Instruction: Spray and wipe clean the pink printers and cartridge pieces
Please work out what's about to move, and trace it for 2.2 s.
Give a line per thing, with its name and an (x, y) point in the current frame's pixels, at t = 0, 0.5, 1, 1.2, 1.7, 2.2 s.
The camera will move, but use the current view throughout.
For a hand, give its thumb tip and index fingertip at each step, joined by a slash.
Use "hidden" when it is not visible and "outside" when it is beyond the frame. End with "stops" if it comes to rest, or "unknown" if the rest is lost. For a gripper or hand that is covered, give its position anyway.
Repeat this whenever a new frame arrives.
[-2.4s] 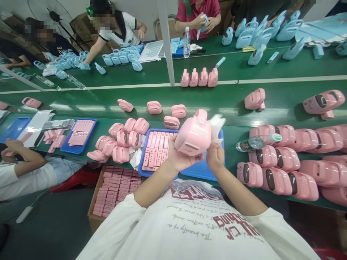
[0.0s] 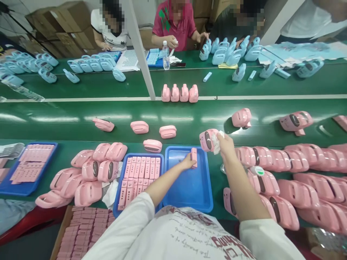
pink printer with handle: (209, 140) (197, 121) stops
white wiping cloth: (217, 142) (200, 121) (198, 120) (204, 112) (182, 137) (165, 151)
pink cartridge piece: (194, 157) (186, 120) (187, 121) (187, 120) (188, 124) (188, 124)
pink printer with handle: (152, 145) (152, 145) (152, 145) (152, 145) (156, 148) (136, 148)
pink printer with handle: (168, 131) (168, 131) (168, 131) (168, 131) (173, 134) (152, 148)
left hand: (196, 161)/(192, 152) (189, 120)/(187, 122) (192, 125)/(188, 123) (188, 127)/(188, 121) (151, 148)/(154, 144) (136, 146)/(135, 144)
right hand: (215, 131)/(215, 136) (199, 113)/(198, 115) (195, 113)/(195, 116) (203, 114)/(200, 113) (177, 132)/(177, 130) (159, 145)/(159, 144)

